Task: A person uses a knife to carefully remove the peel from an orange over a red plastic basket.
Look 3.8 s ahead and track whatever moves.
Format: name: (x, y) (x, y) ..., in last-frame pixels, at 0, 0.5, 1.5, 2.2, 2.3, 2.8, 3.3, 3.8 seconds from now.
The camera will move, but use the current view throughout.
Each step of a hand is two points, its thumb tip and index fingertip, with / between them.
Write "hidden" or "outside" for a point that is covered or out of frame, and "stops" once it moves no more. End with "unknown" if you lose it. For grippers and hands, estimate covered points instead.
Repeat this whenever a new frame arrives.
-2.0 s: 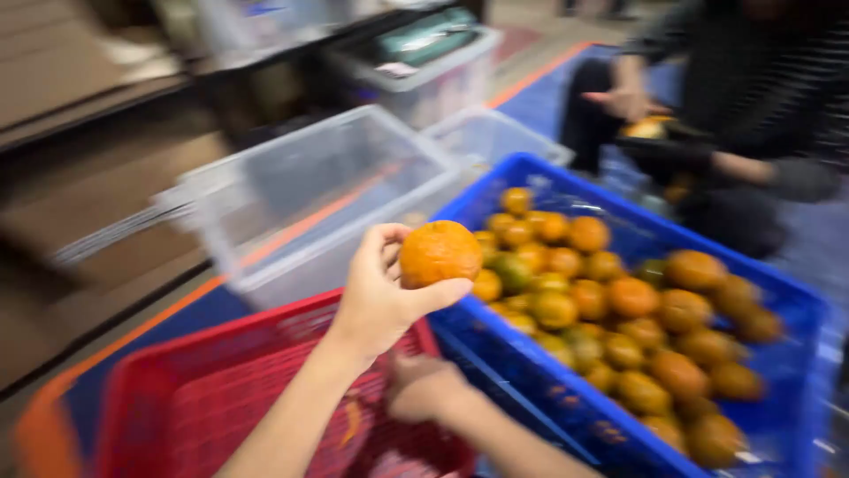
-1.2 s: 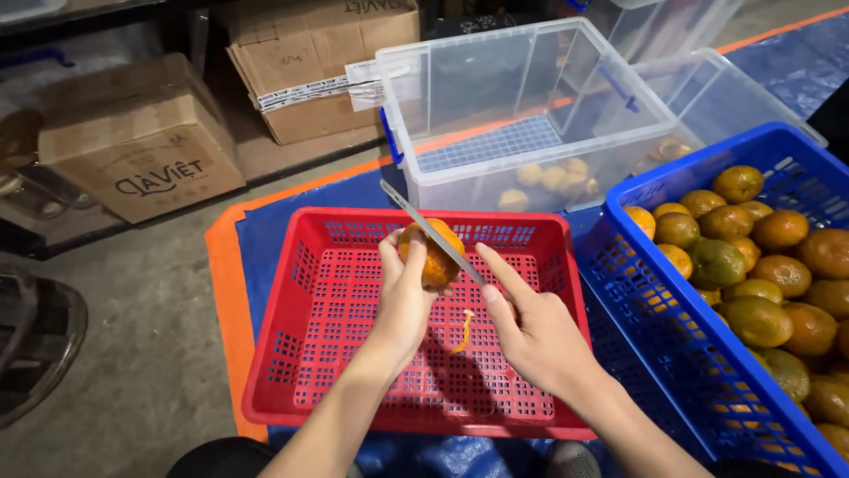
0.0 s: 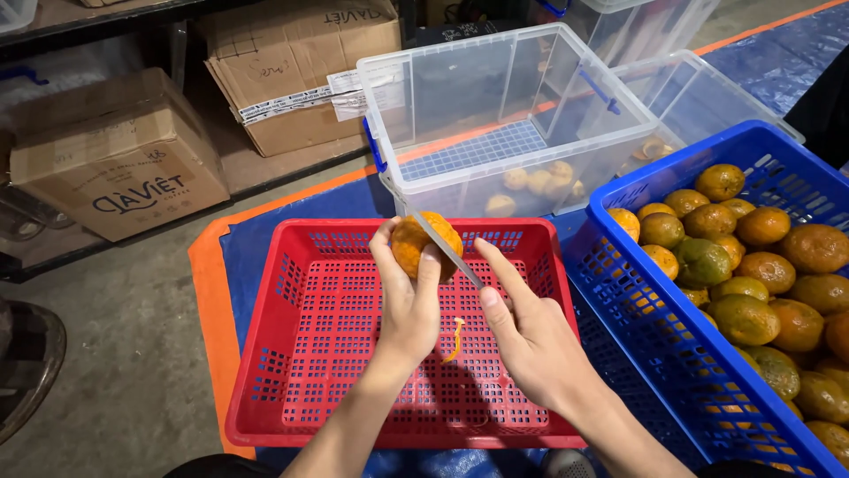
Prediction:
orange: (426, 247) (434, 252) (437, 260) (437, 279) (441, 282) (447, 291) (490, 350) (564, 420)
knife with red handle: (444, 246) (439, 238) (441, 250) (425, 259) (423, 258) (459, 228) (543, 251) (762, 199)
long strip of orange peel: hidden hidden hidden hidden hidden (496, 263) (618, 325) hidden
left hand: (428, 250)/(406, 222) (440, 259)/(417, 230) (423, 259)/(416, 231) (405, 251)/(451, 252) (405, 251)/(455, 260) (423, 246)/(490, 288) (445, 282)/(522, 296) (480, 287)/(545, 318)
right hand: (487, 293)/(478, 241) (482, 292)/(480, 237) (489, 307)/(500, 237) (490, 321)/(497, 247) (491, 322)/(497, 247) (526, 303)/(487, 254) (582, 329)/(555, 356) (597, 331)/(589, 355)

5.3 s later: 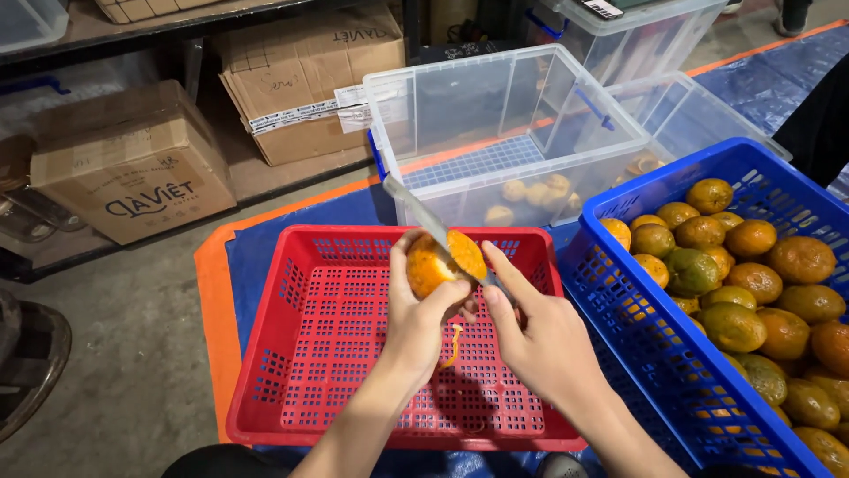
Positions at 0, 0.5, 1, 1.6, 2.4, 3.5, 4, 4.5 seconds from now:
orange: (442, 267) (447, 293) (452, 286) (452, 292) (451, 290) (450, 285) (454, 292) (454, 296)
knife with red handle: (438, 232) (451, 279) (476, 241) (478, 243) (476, 246) (478, 245) (480, 248) (480, 253)
long strip of orange peel: (466, 254) (470, 280) (489, 257) (496, 260) (490, 258) (496, 264) (503, 270) (501, 269)
left hand: (466, 287)/(430, 238) (458, 317)/(438, 260) (465, 285)/(456, 265) (457, 277)/(458, 277) (448, 273)/(463, 269) (491, 312)/(443, 253) (489, 320)/(464, 272) (479, 325)/(460, 283)
right hand: (491, 297)/(487, 245) (507, 337)/(506, 273) (520, 310)/(498, 265) (521, 311)/(493, 263) (519, 313)/(495, 264) (520, 312)/(497, 265) (526, 317)/(493, 271) (528, 323)/(491, 274)

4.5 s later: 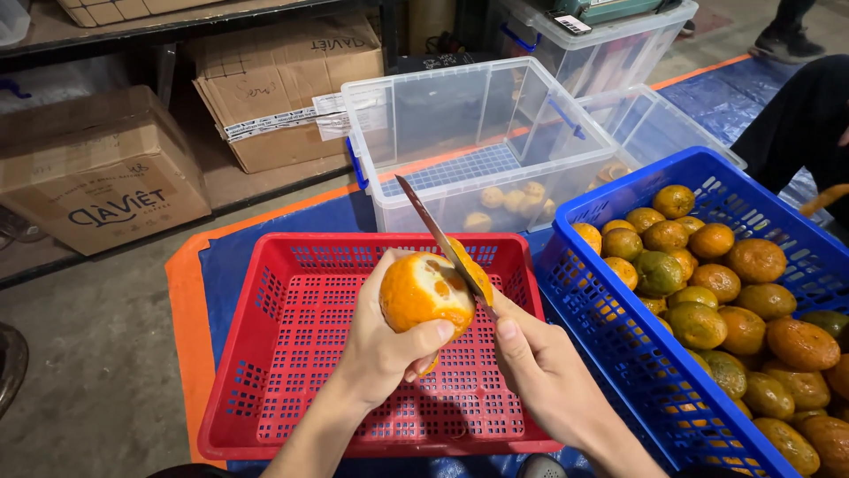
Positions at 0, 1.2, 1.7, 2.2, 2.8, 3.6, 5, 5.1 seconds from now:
orange: (427, 296) (431, 280) (423, 280) (425, 290) (431, 296) (425, 286) (428, 268) (429, 276)
knife with red handle: (452, 254) (460, 244) (451, 246) (452, 247) (456, 250) (453, 247) (469, 239) (467, 240)
long strip of orange peel: (472, 270) (477, 257) (464, 251) (472, 257) (482, 266) (477, 259) (492, 241) (491, 242)
left hand: (451, 324)/(433, 284) (469, 325)/(418, 250) (467, 303)/(411, 246) (461, 316)/(419, 259) (459, 325)/(433, 268) (474, 316)/(413, 248) (457, 302)/(424, 249) (459, 305)/(418, 244)
right hand: (498, 321)/(464, 274) (498, 304)/(463, 296) (488, 314)/(474, 272) (493, 315)/(467, 275) (497, 318)/(462, 291) (493, 309)/(457, 303) (505, 297)/(513, 356) (505, 298)/(513, 358)

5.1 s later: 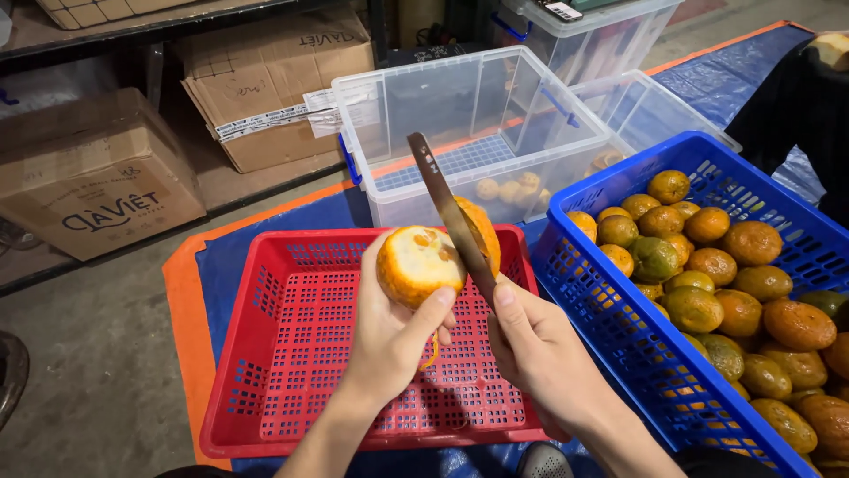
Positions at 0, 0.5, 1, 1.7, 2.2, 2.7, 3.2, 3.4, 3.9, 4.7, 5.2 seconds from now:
knife with red handle: (459, 230) (435, 221) (448, 232) (444, 232) (453, 226) (437, 230) (439, 228) (440, 223) (436, 222) (455, 227) (435, 227)
long strip of orange peel: (483, 231) (459, 243) (469, 244) (469, 245) (474, 235) (438, 216) (446, 221) (450, 221) (444, 224) (466, 214) (437, 226)
left hand: (451, 295)/(409, 235) (465, 291)/(398, 234) (457, 303)/(402, 239) (445, 304)/(420, 263) (450, 299)/(406, 247) (430, 260)/(401, 241) (430, 265)/(415, 234) (431, 268)/(421, 233) (452, 276)/(403, 238) (437, 275)/(425, 240) (453, 277)/(411, 245)
right hand: (498, 287)/(508, 346) (485, 302)/(466, 252) (493, 302)/(463, 258) (488, 300)/(459, 259) (488, 296)/(462, 288) (475, 286)/(459, 251) (482, 278)/(457, 248) (484, 278)/(458, 246) (477, 288)/(463, 256) (489, 283)/(455, 274) (475, 293)/(459, 261)

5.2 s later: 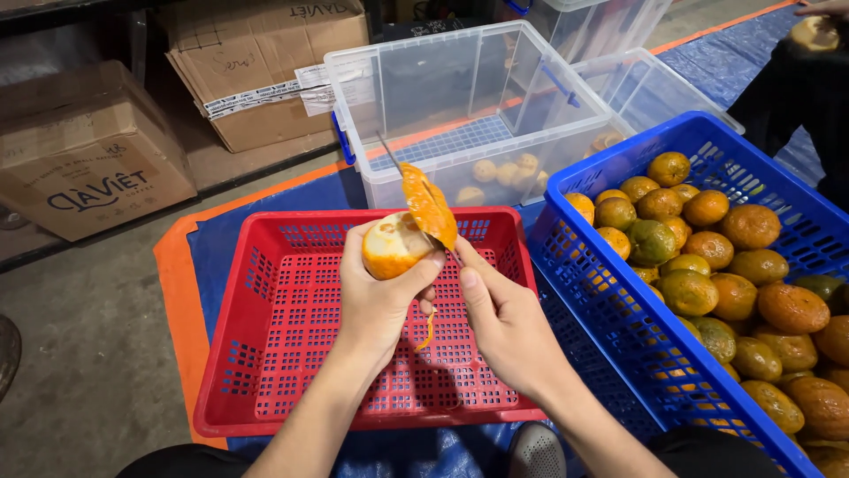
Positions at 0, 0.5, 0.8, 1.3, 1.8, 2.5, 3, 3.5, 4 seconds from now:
knife with red handle: (427, 207) (428, 202) (433, 211) (456, 215) (434, 209) (448, 250) (445, 213) (438, 209) (425, 211)
long strip of orange peel: (430, 206) (441, 206) (440, 203) (473, 194) (439, 200) (430, 210) (461, 193) (449, 196) (424, 208)
left hand: (445, 258)/(402, 225) (440, 258)/(410, 233) (434, 254)/(413, 234) (443, 259)/(416, 223) (444, 263)/(400, 228) (435, 269)/(411, 236) (428, 273)/(423, 243) (450, 265)/(408, 231) (446, 265)/(405, 228)
right hand: (468, 275)/(452, 242) (470, 265)/(444, 246) (475, 267)/(445, 242) (479, 246)/(481, 317) (473, 271)/(444, 246) (466, 278)/(458, 234) (473, 265)/(468, 272) (473, 266)/(459, 300) (460, 273)/(444, 233)

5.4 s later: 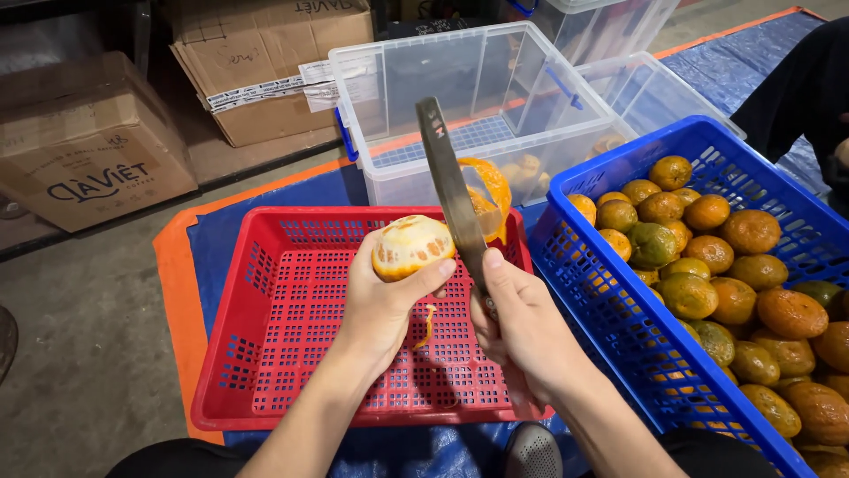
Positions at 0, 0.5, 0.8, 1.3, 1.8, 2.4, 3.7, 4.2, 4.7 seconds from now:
orange: (413, 250) (407, 252) (416, 260) (411, 257) (408, 255) (412, 257) hidden hidden (450, 267)
knife with red handle: (459, 212) (433, 220) (437, 211) (435, 215) (432, 213) (454, 211) hidden outside outside
long strip of orange peel: (488, 198) (458, 218) (468, 221) (467, 219) (466, 217) (497, 221) outside outside hidden
left hand: (451, 265)/(417, 229) (446, 267)/(407, 232) (453, 274)/(415, 235) (442, 274)/(423, 236) (437, 278)/(413, 237) (436, 283)/(414, 241) unknown
right hand: (488, 253)/(492, 320) (464, 276)/(448, 238) (467, 269)/(464, 299) (468, 274)/(477, 312) (471, 278)/(462, 274) (480, 267)/(486, 313) unknown

